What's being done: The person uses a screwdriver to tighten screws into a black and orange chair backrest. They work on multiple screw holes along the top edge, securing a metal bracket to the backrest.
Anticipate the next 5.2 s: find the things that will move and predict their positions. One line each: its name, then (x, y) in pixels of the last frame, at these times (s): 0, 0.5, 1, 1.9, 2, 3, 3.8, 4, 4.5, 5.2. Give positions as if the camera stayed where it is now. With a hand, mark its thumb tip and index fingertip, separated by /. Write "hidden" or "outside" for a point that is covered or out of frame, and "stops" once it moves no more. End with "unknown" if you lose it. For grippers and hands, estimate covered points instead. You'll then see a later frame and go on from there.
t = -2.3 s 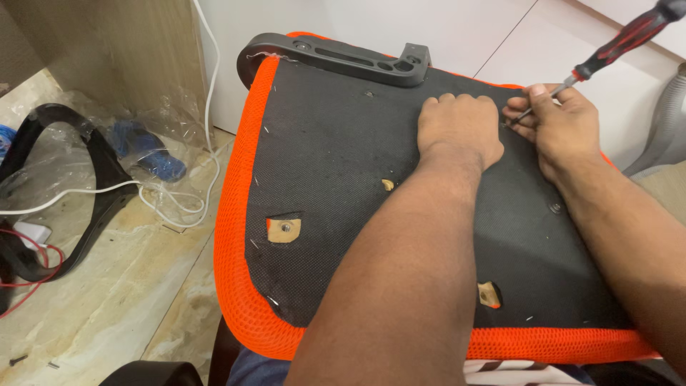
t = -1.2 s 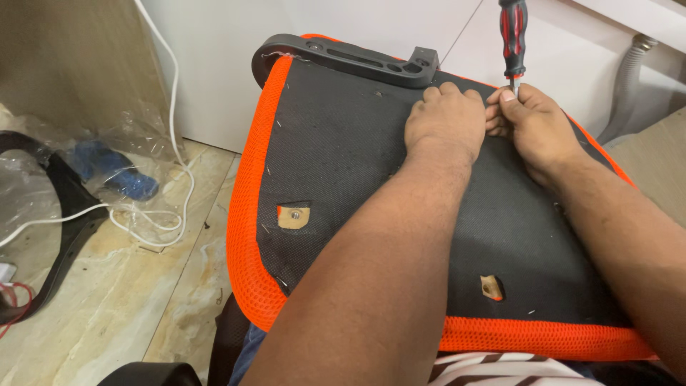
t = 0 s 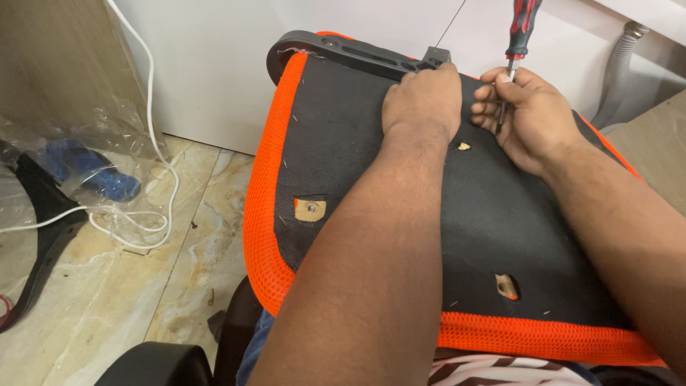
red and black screwdriver: (518, 45) (504, 34) (500, 36) (537, 39) (532, 39) (456, 17) (464, 15) (474, 21) (466, 18) (448, 19)
black and orange chair backrest: (442, 202) (447, 203) (444, 198) (449, 193) (450, 193) (452, 195) stops
left hand: (443, 101)/(440, 92) (448, 113)/(448, 124) (459, 108)/(438, 99) (409, 80)/(403, 85) (409, 82)/(400, 80) (406, 85)/(400, 81) (410, 80)/(400, 86) (410, 80)/(400, 87) (409, 80)/(404, 86) (411, 79)/(406, 84)
right hand: (504, 75)/(485, 80) (496, 57)/(481, 65) (510, 68)/(494, 78) (508, 60)/(495, 68) (497, 57)/(488, 67) (428, 47)/(418, 44) (431, 52)/(420, 48) (431, 51)/(420, 51) (430, 51)/(423, 48) (418, 58)/(416, 52)

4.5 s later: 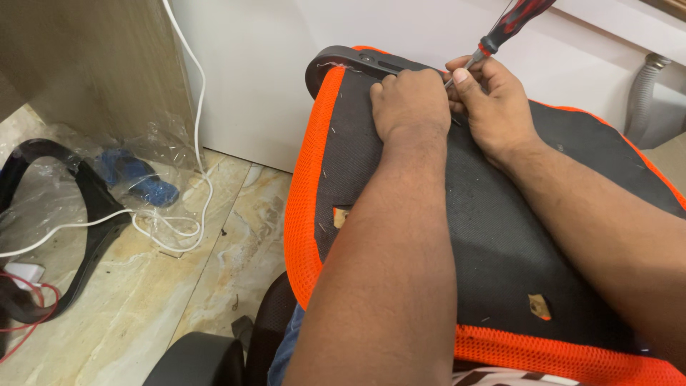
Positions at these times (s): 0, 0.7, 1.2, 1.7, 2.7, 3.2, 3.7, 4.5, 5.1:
red and black screwdriver: (496, 39) (478, 39) (491, 40) (511, 48) (520, 56) (520, 52) (530, 52) (595, 61) (587, 71)
black and orange chair backrest: (480, 218) (475, 218) (483, 217) (502, 221) (497, 223) (496, 224) (504, 225) (507, 215) (497, 211)
left hand: (434, 96)/(428, 102) (436, 96)/(430, 101) (445, 99)/(440, 108) (472, 102)/(465, 102) (470, 110)/(462, 108) (472, 115)/(458, 116) (480, 112)/(464, 113) (467, 99)/(465, 108) (458, 104)/(456, 107)
right hand: (458, 70)/(449, 67) (445, 76)/(443, 70) (459, 74)/(456, 66) (482, 79)/(481, 68) (483, 80)/(485, 77) (487, 82)/(480, 73) (495, 82)/(486, 74) (538, 81)/(531, 80) (532, 93)/(525, 93)

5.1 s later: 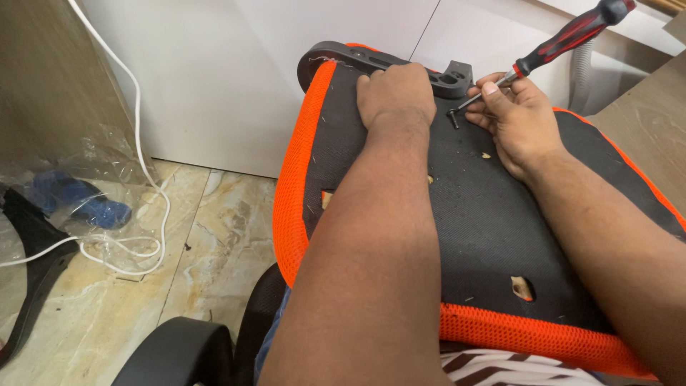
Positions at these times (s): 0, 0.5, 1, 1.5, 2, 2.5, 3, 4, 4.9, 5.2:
red and black screwdriver: (538, 58) (519, 60) (520, 65) (525, 69) (527, 69) (539, 67) (531, 61) (531, 64) (526, 70) (536, 73)
black and orange chair backrest: (465, 204) (457, 205) (454, 207) (455, 206) (451, 207) (451, 206) (449, 205) (447, 209) stops
small black screw: (453, 119) (441, 120) (438, 119) (436, 117) (433, 112) (427, 107) (425, 110) (425, 104) hidden hidden
left hand: (417, 99)/(416, 103) (407, 91)/(402, 98) (403, 103)/(399, 112) (403, 105)/(397, 116) (399, 112)/(394, 116) (396, 112)/(393, 119) (409, 109)/(398, 107) (409, 113)/(398, 105) (413, 86)/(401, 99) (439, 87)/(428, 98)
right hand: (488, 83)/(482, 84) (471, 86)/(466, 85) (467, 88)/(461, 89) (468, 87)/(461, 87) (474, 81)/(462, 83) (496, 70)/(476, 76) (490, 66)/(464, 77) (490, 69)/(466, 79) (487, 76)/(464, 85) (494, 81)/(481, 83)

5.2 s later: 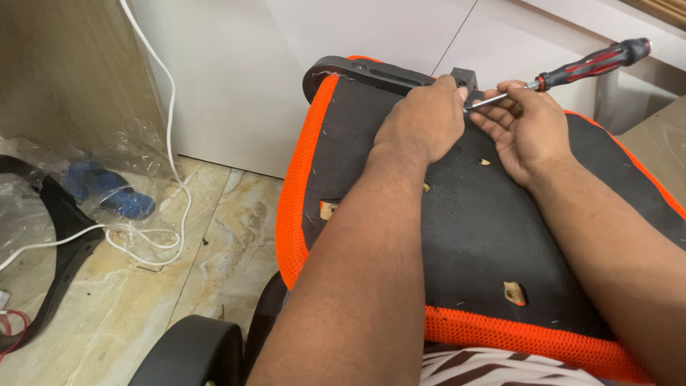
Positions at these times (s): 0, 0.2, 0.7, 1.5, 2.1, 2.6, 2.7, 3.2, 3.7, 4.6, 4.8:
red and black screwdriver: (557, 77) (556, 80) (556, 75) (555, 72) (543, 55) (505, 44) (505, 45) (513, 49) (494, 39) (469, 23) (472, 16)
black and orange chair backrest: (465, 212) (463, 212) (466, 211) (465, 209) (467, 209) (465, 214) (465, 215) (465, 214) (468, 211) (478, 204) (479, 201)
left hand: (459, 88)/(447, 100) (451, 79)/(444, 94) (447, 98)/(437, 90) (408, 83)/(407, 82) (423, 107)/(418, 104) (420, 112)/(417, 109) (421, 112)/(416, 106) (440, 98)/(411, 98) (426, 94)/(412, 102) (426, 92)/(423, 97) (429, 97)/(425, 102)
right hand: (514, 84)/(501, 86) (515, 84)/(502, 87) (510, 81)/(494, 87) (513, 80)/(497, 87) (498, 70)/(489, 78) (465, 65)/(456, 70) (467, 65)/(458, 69) (473, 62)/(463, 71) (449, 69)/(445, 74) (434, 74)/(439, 76) (436, 72)/(433, 67)

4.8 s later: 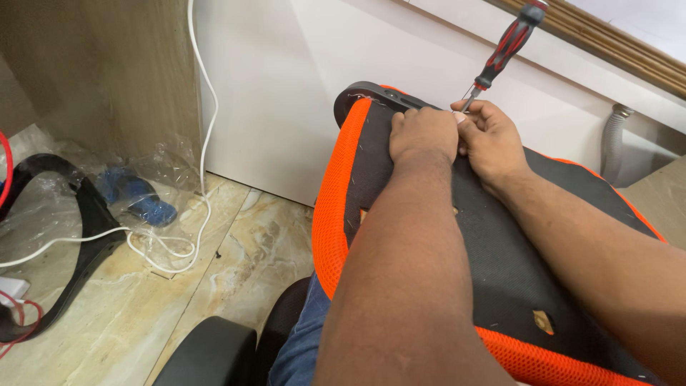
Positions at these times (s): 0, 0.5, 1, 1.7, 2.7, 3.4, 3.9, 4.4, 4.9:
red and black screwdriver: (492, 70) (503, 73) (501, 72) (497, 72) (504, 77) (504, 75) (499, 77) (509, 83) (500, 75)

